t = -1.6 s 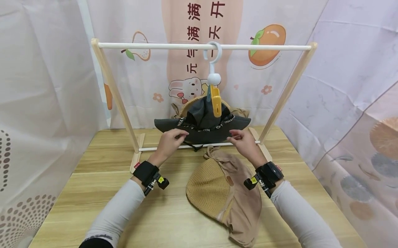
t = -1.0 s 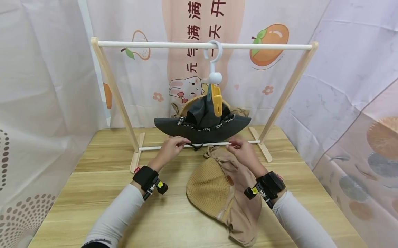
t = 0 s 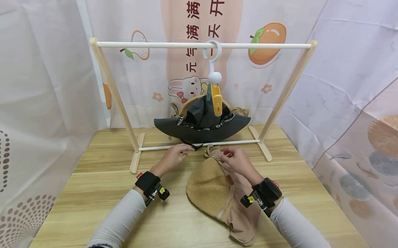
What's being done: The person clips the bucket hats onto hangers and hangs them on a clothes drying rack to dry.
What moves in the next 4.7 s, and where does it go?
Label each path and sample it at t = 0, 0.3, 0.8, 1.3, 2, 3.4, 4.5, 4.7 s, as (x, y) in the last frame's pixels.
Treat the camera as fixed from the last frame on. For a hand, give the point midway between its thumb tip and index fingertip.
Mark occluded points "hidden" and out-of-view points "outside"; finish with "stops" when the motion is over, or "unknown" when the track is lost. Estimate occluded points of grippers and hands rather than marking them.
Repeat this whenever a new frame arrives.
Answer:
left hand: (194, 153) (194, 157) (196, 165) (199, 169) (199, 178) stops
right hand: (223, 154) (221, 159) (220, 167) (218, 174) (218, 189) stops

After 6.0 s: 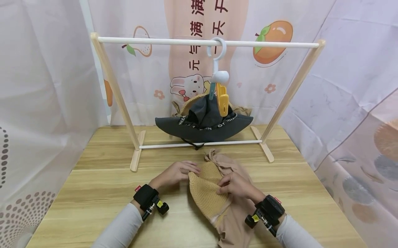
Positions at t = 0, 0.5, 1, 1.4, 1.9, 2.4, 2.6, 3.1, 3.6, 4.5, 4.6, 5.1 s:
tan woven bucket hat with cloth brim: (222, 197) (222, 196) (223, 198) (222, 198) (220, 197) (219, 196) (218, 195) (216, 190) (214, 183) (214, 180) (214, 180) (212, 176)
left hand: (199, 176) (200, 174) (202, 172) (202, 171) (202, 168) (202, 165) (202, 164) (202, 159) (204, 155) (205, 151) (205, 150) (205, 147)
right hand: (220, 193) (220, 191) (222, 192) (221, 192) (221, 190) (220, 187) (220, 187) (220, 181) (219, 177) (218, 171) (218, 170) (217, 163)

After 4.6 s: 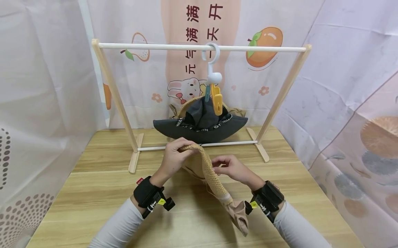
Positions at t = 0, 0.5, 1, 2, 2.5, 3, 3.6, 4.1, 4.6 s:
tan woven bucket hat with cloth brim: (210, 178) (208, 174) (205, 170) (203, 157) (204, 148) (202, 142) stops
left hand: (201, 149) (201, 146) (197, 143) (197, 133) (198, 124) stops
right hand: (214, 168) (213, 162) (214, 157) (217, 149) (222, 128) (227, 99) (219, 87) (219, 89) (213, 93)

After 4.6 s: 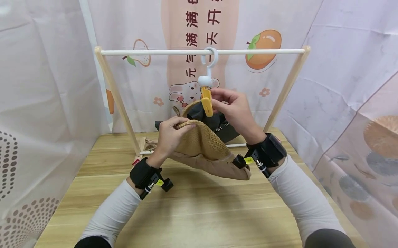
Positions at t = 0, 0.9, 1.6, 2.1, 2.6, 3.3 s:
white hanger with colored clips: (206, 82) (201, 83) (201, 85) (203, 86) (202, 86) (198, 89)
left hand: (197, 124) (201, 121) (203, 119) (203, 112) (204, 114) (196, 117)
right hand: (211, 96) (205, 95) (205, 95) (207, 95) (206, 98) (205, 112)

